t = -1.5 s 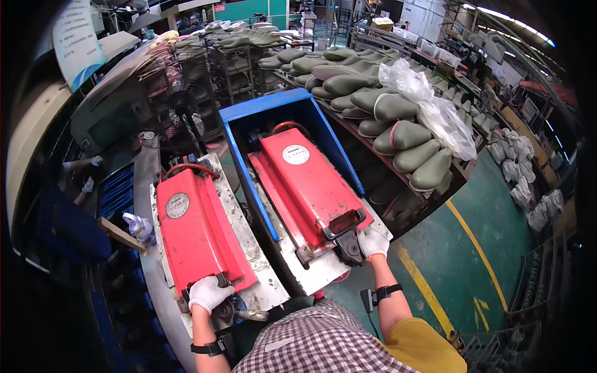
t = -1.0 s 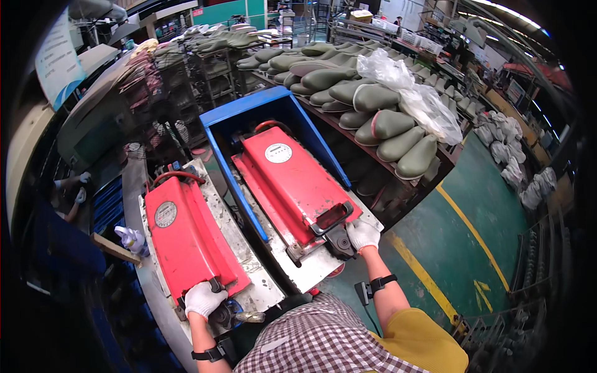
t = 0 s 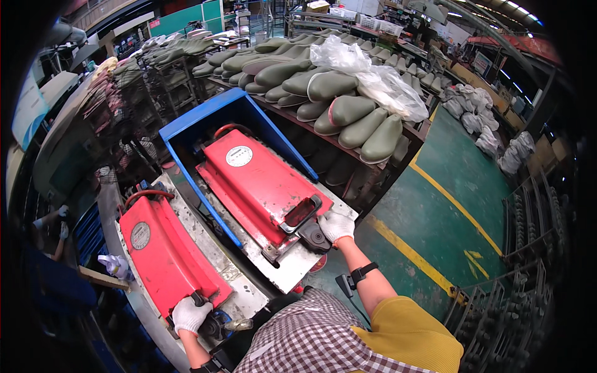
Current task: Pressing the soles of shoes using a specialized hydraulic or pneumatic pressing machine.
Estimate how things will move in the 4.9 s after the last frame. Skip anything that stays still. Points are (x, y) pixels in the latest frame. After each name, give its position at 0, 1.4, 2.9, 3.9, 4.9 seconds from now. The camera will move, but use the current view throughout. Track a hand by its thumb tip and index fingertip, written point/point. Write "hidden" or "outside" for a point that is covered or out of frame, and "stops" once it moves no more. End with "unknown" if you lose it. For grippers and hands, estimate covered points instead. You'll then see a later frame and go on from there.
red press lid with grey round badge: (165, 256) (165, 256) (152, 265) (107, 276) (107, 276)
metal latch lever with taped handle: (237, 325) (237, 325) (219, 344) (222, 352) (222, 352)
black shoe on green last: hidden hidden hidden (166, 325) outside
left hand: (210, 306)/(206, 303) (210, 306)/(204, 304) (194, 297)/(185, 295) (163, 347)/(168, 329) outside
right hand: (321, 216)/(325, 220) (321, 215)/(325, 219) (232, 334)/(240, 333) (175, 321)/(167, 309) (215, 324)/(205, 320)

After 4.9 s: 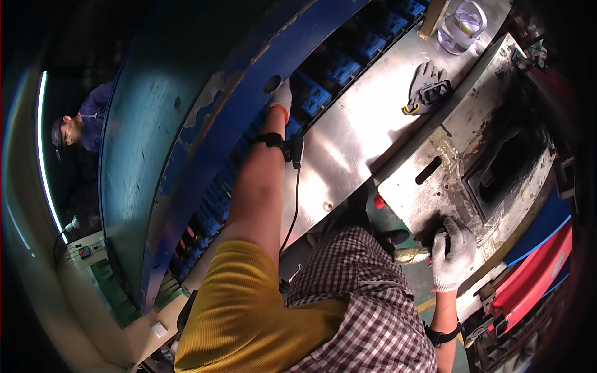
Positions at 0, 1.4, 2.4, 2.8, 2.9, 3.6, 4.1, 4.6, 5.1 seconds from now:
black shoe on green last: hidden (260, 174) (290, 163) (290, 161) (291, 160) (295, 159) (297, 157) (297, 155) (298, 182)
left hand: (298, 75)/(288, 76) (257, 168)/(255, 166) (309, 180)/(287, 172) (309, 176)/(288, 170) (310, 174)/(290, 169) (313, 172)/(292, 168) (315, 171)/(293, 168) (315, 169)/(288, 166) (290, 192)/(301, 184)
right hand: (445, 235)/(452, 221) (452, 233)/(456, 221) (443, 221)/(447, 206) (441, 219)/(444, 206) (441, 218)/(446, 205) (444, 213)/(448, 202) (446, 212)/(449, 200) (446, 210)/(449, 200) (442, 218)/(445, 206)

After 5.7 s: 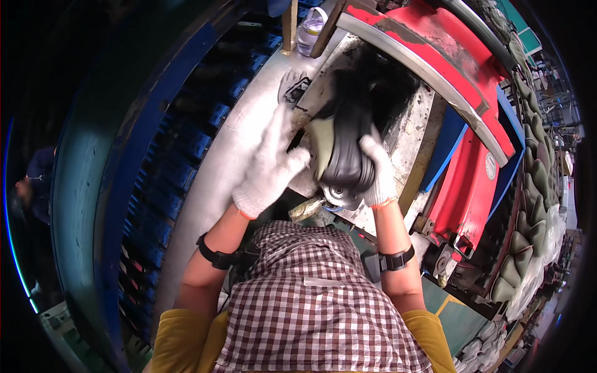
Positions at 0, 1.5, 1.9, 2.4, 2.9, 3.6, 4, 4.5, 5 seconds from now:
red press lid with grey round badge: (443, 61) (384, 109) (385, 109) (379, 111) stops
red press lid with white round badge: (472, 191) (472, 191) (472, 191) (472, 191) (481, 194) (539, 180) (522, 155) stops
metal latch lever with taped handle: (307, 209) (313, 209) (350, 229) (383, 233) stops
dark latch lever with taped handle: (445, 272) (445, 272) (445, 272) (447, 271) (430, 279) stops
black shoe on green last: hidden hidden hidden hidden hidden (470, 207) (413, 172) (198, 166) (174, 127)
left hand: (300, 149)/(279, 107) (370, 181)/(362, 171) (373, 186)/(357, 171) (416, 186)/(418, 174) (431, 247)/(449, 245) (508, 205)/(521, 161) (404, 222)/(395, 176) (202, 169)/(201, 166) (171, 125)/(166, 131)
right hand: (359, 138)/(360, 111) (325, 224)/(313, 217) (343, 208)/(331, 220) (450, 264)/(446, 267) (435, 272)/(435, 271) (475, 228)/(462, 215) (442, 220)/(419, 194) (340, 223)/(329, 204) (349, 228)/(339, 212)

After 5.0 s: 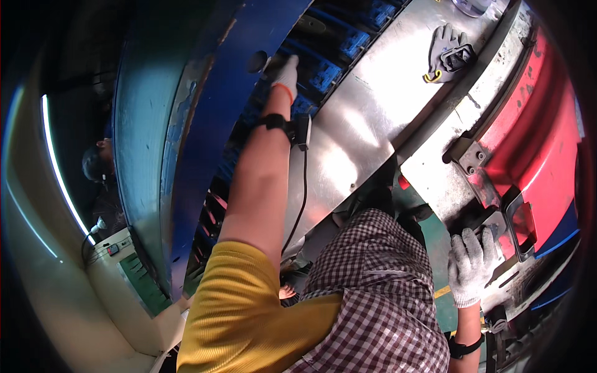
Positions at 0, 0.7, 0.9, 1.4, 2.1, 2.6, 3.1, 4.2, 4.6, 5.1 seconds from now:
red press lid with white round badge: hidden hidden hidden hidden hidden hidden hidden hidden (563, 278) (557, 259)
black shoe on green last: hidden (231, 137) (242, 131) (255, 138) (254, 137) (383, 166) (536, 279) (542, 261) hidden hidden
left hand: (269, 58)/(262, 62) (208, 133)/(223, 126) (230, 123)/(240, 118) (263, 151)/(265, 149) (248, 141)/(253, 133) (358, 230)/(375, 186) (527, 324)/(566, 268) unknown
right hand: (455, 256)/(456, 239) (463, 255)/(465, 240) (463, 257)/(463, 241) (459, 248)/(460, 231) (456, 247)/(457, 231) (427, 283)/(460, 235) (524, 299)/(541, 284) (534, 289)/(539, 285) (474, 306)/(470, 291) (476, 317)/(473, 302)

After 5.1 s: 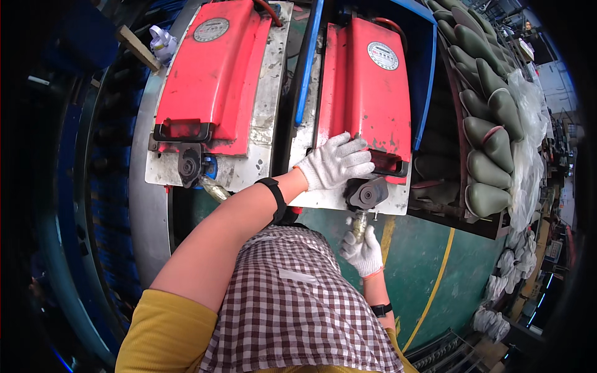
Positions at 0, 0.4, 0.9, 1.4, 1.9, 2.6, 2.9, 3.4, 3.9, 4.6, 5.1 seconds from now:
metal latch lever with taped handle: (215, 189) (215, 189) (215, 189) (210, 185) (224, 181) hidden hidden hidden hidden hidden hidden
dark latch lever with taped handle: (359, 224) (388, 212) stops
left hand: (356, 170)/(368, 165) (356, 173)/(372, 167) (207, 148)/(198, 137) (215, 149)/(210, 141) (218, 144)/(221, 138) (231, 136)/(234, 129) (239, 130)/(241, 122) (246, 133)/(246, 119) (248, 140)/(244, 124) (238, 141)/(237, 131) (229, 140)/(222, 131)
right hand: (374, 224)/(351, 220) (398, 215)/(389, 217) (272, 170)/(273, 171) (212, 196)/(225, 186) (225, 191)/(231, 177) (234, 173)/(232, 161) (236, 170)/(234, 160) (248, 159)/(244, 148) (244, 167)/(241, 154) (234, 191)/(224, 194) (204, 207)/(199, 209)

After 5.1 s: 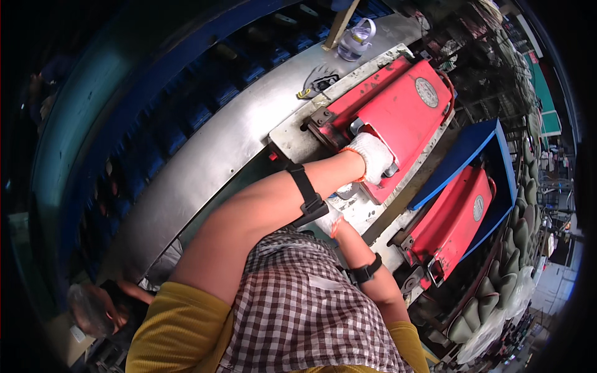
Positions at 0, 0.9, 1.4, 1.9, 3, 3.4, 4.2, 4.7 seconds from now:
red press lid with grey round badge: (401, 121) (460, 83) stops
black shoe on green last: hidden hidden (300, 114) (207, 126) (192, 79) (192, 79) hidden hidden
black shoe on green last: hidden hidden hidden hidden hidden (142, 145) (337, 117) (396, 113)
left hand: (377, 181)/(373, 168) (380, 122)/(402, 94) (272, 114)/(291, 114) (207, 112)/(208, 113) (138, 137)/(129, 146) (138, 140)/(142, 141) (310, 136)/(313, 109) (438, 20)/outside
right hand: (306, 202)/(295, 197) (369, 126)/(396, 115) (325, 140)/(328, 117) (326, 169)/(329, 154) (331, 173)/(334, 161) (332, 170)/(334, 159) (343, 134)/(358, 122) (365, 116)/(389, 110)

